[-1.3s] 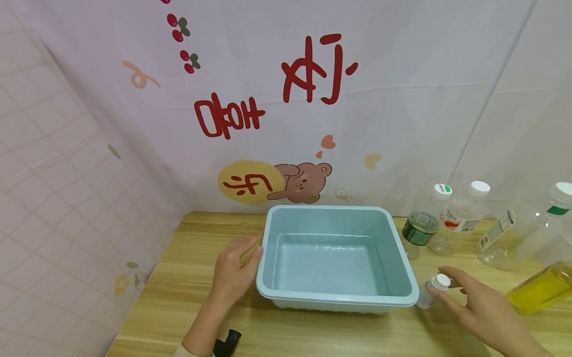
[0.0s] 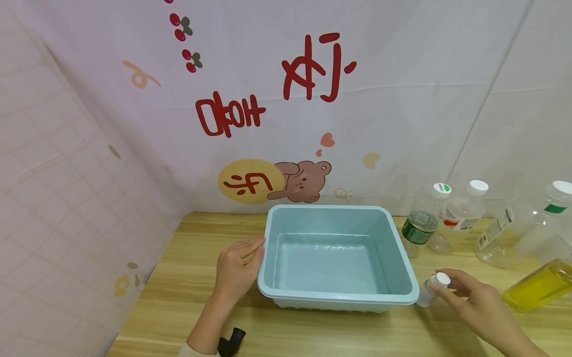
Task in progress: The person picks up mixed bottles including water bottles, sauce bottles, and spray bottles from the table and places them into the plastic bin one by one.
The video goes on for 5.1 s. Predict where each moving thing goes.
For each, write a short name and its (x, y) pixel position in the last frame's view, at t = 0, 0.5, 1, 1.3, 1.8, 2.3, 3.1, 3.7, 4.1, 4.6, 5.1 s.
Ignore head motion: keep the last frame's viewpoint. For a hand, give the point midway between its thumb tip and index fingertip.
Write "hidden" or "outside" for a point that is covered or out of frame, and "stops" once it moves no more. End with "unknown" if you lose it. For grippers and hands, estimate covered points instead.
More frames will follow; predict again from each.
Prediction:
small clear bottle with white cap: (433, 290) (440, 283) (447, 263) (447, 254) (438, 241) (417, 232) (371, 215) (344, 212) (329, 208) (311, 210) (297, 223)
right hand: (436, 282) (450, 274) (461, 252) (460, 244) (449, 230) (425, 219) (374, 203) (342, 201) (325, 196) (305, 200) (293, 218)

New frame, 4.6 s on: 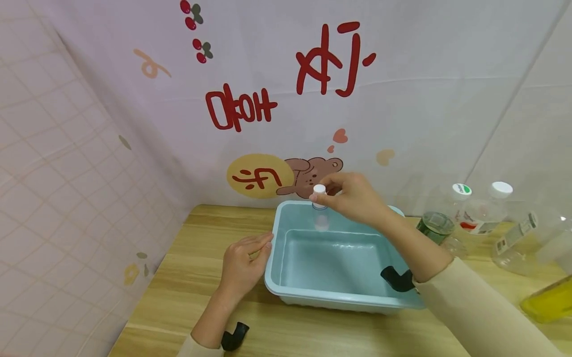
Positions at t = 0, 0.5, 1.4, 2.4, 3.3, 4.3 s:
small clear bottle with white cap: (321, 208) (306, 221) (302, 238) stops
right hand: (315, 198) (301, 216) (301, 234) (316, 217) (386, 197) (455, 187)

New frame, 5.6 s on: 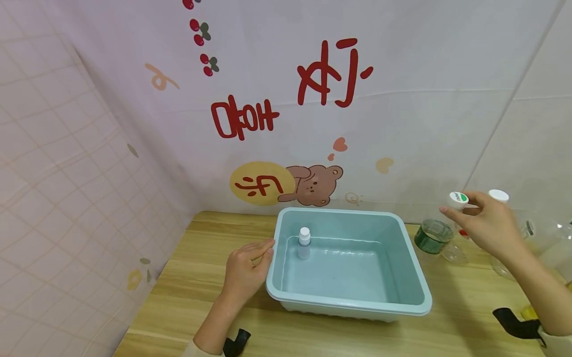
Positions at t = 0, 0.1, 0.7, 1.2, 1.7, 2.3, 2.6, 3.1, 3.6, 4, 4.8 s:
green-label water bottle: (435, 233) (435, 233) (441, 227) (446, 215) (455, 202) (446, 187) (434, 184) (398, 194) (367, 204) (352, 210) (336, 230)
right hand: (452, 205) (452, 207) (461, 201) (473, 187) (485, 168) (480, 148) (466, 142) (417, 150) (370, 163) (351, 173) (329, 200)

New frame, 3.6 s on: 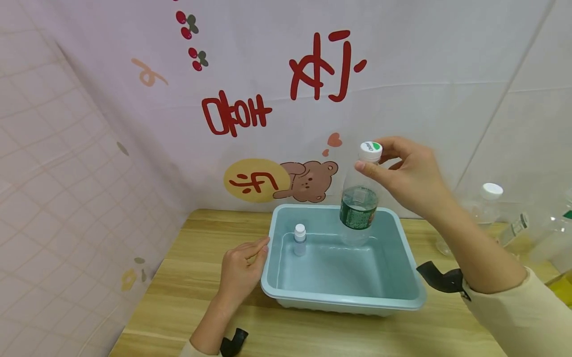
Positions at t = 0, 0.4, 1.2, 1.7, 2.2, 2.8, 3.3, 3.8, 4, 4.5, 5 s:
green-label water bottle: (360, 201) (345, 207) (330, 227) (326, 233) stops
right hand: (364, 160) (345, 169) (323, 198) (322, 209) (322, 210) (321, 211) (323, 207) (347, 188) (363, 186) (416, 175) (461, 170)

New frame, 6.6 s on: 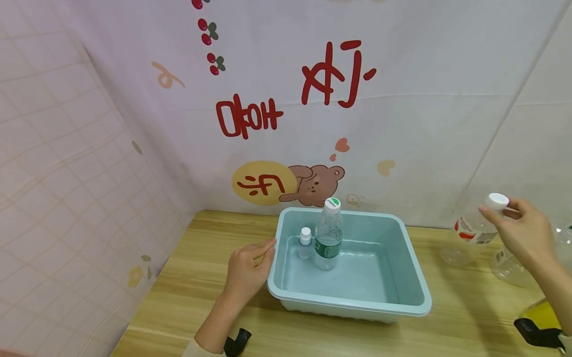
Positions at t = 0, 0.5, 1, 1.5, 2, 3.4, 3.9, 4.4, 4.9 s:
red-and-white-label water bottle: (474, 230) (476, 230) (478, 222) (477, 200) (474, 190) (440, 178) (416, 190) (389, 212) (376, 228)
right hand: (497, 206) (498, 209) (504, 201) (502, 181) (502, 167) (465, 156) (436, 169) (402, 193) (382, 213)

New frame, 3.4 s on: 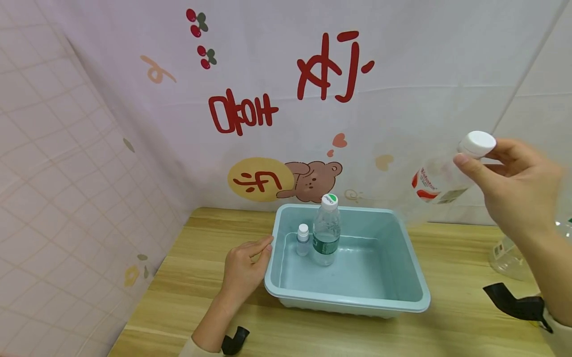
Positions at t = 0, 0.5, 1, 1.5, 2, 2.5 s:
red-and-white-label water bottle: (439, 183) (413, 196) (385, 215) (371, 231) (367, 240) (367, 238)
right hand: (467, 155) (436, 168) (400, 193) (380, 213) (374, 222) (376, 220)

